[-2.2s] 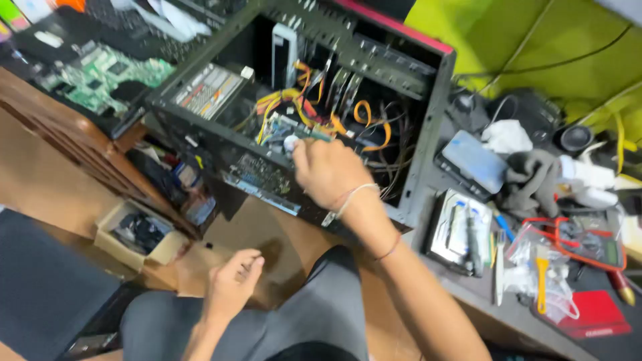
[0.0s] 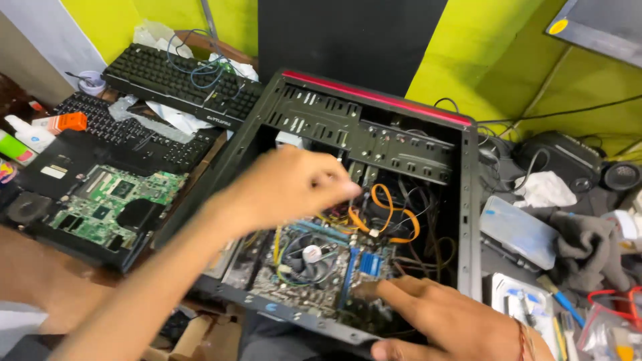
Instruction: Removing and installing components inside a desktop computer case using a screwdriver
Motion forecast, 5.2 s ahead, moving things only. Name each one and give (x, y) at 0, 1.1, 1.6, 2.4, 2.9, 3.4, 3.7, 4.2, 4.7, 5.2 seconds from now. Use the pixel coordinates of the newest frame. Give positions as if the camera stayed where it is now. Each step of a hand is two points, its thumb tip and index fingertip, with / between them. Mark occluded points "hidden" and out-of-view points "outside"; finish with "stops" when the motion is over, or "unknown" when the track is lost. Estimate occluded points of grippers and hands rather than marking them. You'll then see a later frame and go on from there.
black-handled screwdriver: (527, 313) (527, 313) (531, 338) (503, 261) (354, 107) (350, 106) (349, 111) (355, 114) (328, 74) (322, 66)
left hand: (356, 193)/(346, 203) (499, 294)/(495, 289) (521, 303)/(517, 294) (486, 217)/(477, 207) (309, 164)/(280, 168) (301, 151)/(279, 143) (298, 152)/(277, 144) (301, 119)/(287, 120) (300, 70)/(302, 70) (302, 83)/(307, 79)
right hand: (372, 352)/(355, 293) (614, 322)/(624, 319) (546, 344)/(565, 331) (527, 266)/(525, 248) (342, 108)/(342, 93) (347, 106)/(345, 92) (347, 107)/(344, 95) (345, 110)/(348, 96) (322, 67)/(324, 63) (307, 55)/(310, 43)

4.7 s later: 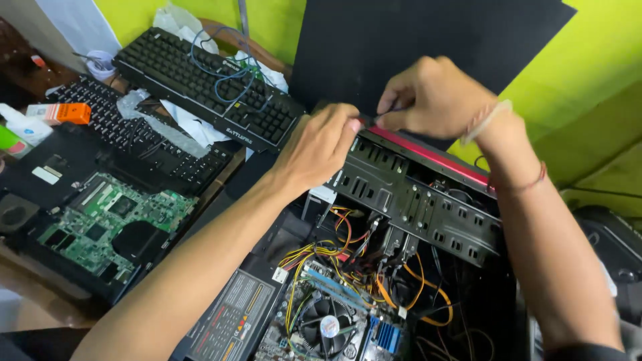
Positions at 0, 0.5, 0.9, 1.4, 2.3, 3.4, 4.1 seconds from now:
black-handled screwdriver: (378, 115) (375, 105) (371, 102) (369, 100) (375, 99) (374, 108) (370, 118)
left hand: (355, 123)/(355, 119) (351, 132)/(357, 128) (335, 130)/(351, 127) (349, 132)/(350, 129) (358, 137)/(358, 132) (352, 136)/(355, 132) (353, 136)/(358, 126)
right hand: (382, 123)/(384, 118) (365, 104)/(372, 91) (360, 99)/(369, 94) (364, 113)/(361, 109) (371, 110)/(363, 104) (369, 106)/(386, 114) (373, 112)/(379, 111)

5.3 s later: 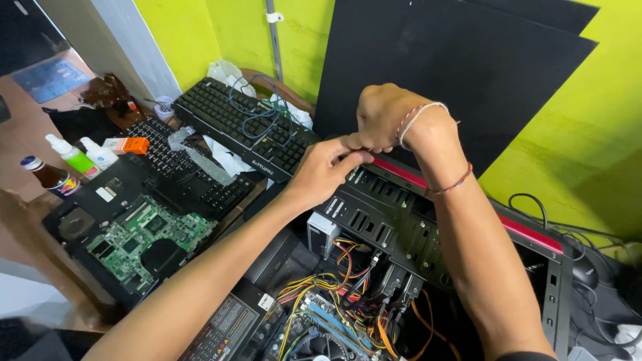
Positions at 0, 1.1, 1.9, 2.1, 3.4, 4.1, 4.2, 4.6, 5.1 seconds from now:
left hand: (365, 155)/(371, 150) (359, 154)/(357, 138) (375, 163)/(352, 153) (361, 161)/(360, 161) (335, 172)/(356, 153) (338, 173)/(355, 164) (337, 166)/(355, 163) stops
right hand: (362, 145)/(370, 145) (344, 114)/(350, 121) (345, 131)/(337, 133) (352, 126)/(344, 134) (370, 151)/(357, 130) (362, 156)/(355, 124) (364, 156)/(355, 128) (355, 155)/(351, 122) (346, 144)/(363, 127)

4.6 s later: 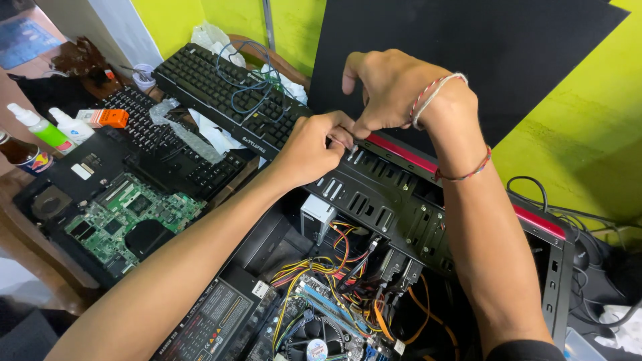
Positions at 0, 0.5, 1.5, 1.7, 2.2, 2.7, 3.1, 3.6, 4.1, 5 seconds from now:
black-handled screwdriver: (360, 134) (366, 129) (363, 138) (370, 131) (374, 128) (386, 165) (340, 169) (337, 173) (328, 183) hidden
left hand: (334, 143)/(354, 139) (336, 142)/(355, 144) (349, 156)/(354, 147) (352, 153)/(357, 145) (359, 157)/(355, 146) (351, 150)/(355, 143) (344, 146)/(337, 153) (347, 142)/(343, 142) (349, 139)/(347, 132) (307, 185)/(312, 181)
right hand: (358, 133)/(354, 96) (349, 120)/(368, 102) (361, 137)/(351, 96) (358, 117)/(364, 100) (372, 118)/(375, 98) (381, 154)/(384, 138) (331, 159)/(343, 157) (332, 165)/(343, 167) (324, 175)/(333, 169) (334, 175)/(343, 171)

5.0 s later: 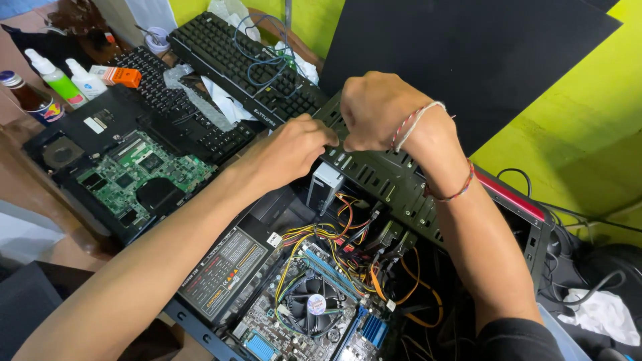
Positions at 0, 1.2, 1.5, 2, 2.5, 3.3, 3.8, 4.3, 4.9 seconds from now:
black-handled screwdriver: hidden (342, 155) (348, 147) (347, 148) (346, 147) (345, 144) (348, 140) stops
left hand: (324, 149)/(328, 147) (333, 151)/(338, 148) (331, 152)/(339, 148) (332, 151)/(337, 148) (329, 150)/(331, 150) (329, 152)/(337, 149) (330, 151)/(338, 149) (331, 156)/(342, 145) (332, 158)/(342, 151)
right hand: (351, 141)/(359, 138) (352, 148)/(343, 121) (351, 137)/(345, 115) (354, 124)/(361, 123) (333, 141)/(345, 127) (324, 116)/(345, 115) (334, 121)/(344, 104) (348, 137)/(347, 106) (343, 141)/(339, 105)

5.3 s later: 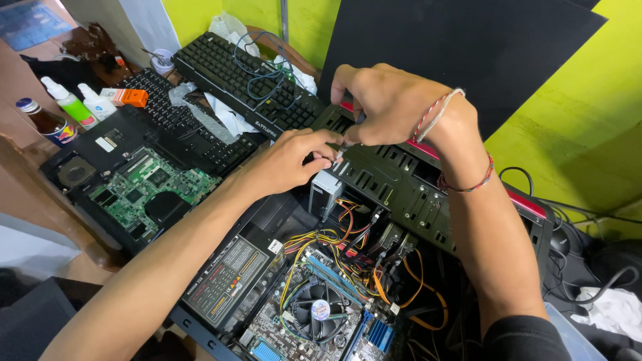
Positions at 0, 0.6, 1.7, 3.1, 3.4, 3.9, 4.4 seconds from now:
black-handled screwdriver: (351, 136) (352, 130) outside outside outside outside outside
translucent plastic parts box: (570, 334) (570, 334) (570, 334) (570, 334) outside outside outside
left hand: (330, 163)/(345, 144) (332, 159)/(343, 146) (454, 301)/(490, 295) outside outside outside outside
right hand: (350, 140)/(341, 106) (349, 141)/(340, 108) outside/(598, 352) outside outside outside outside

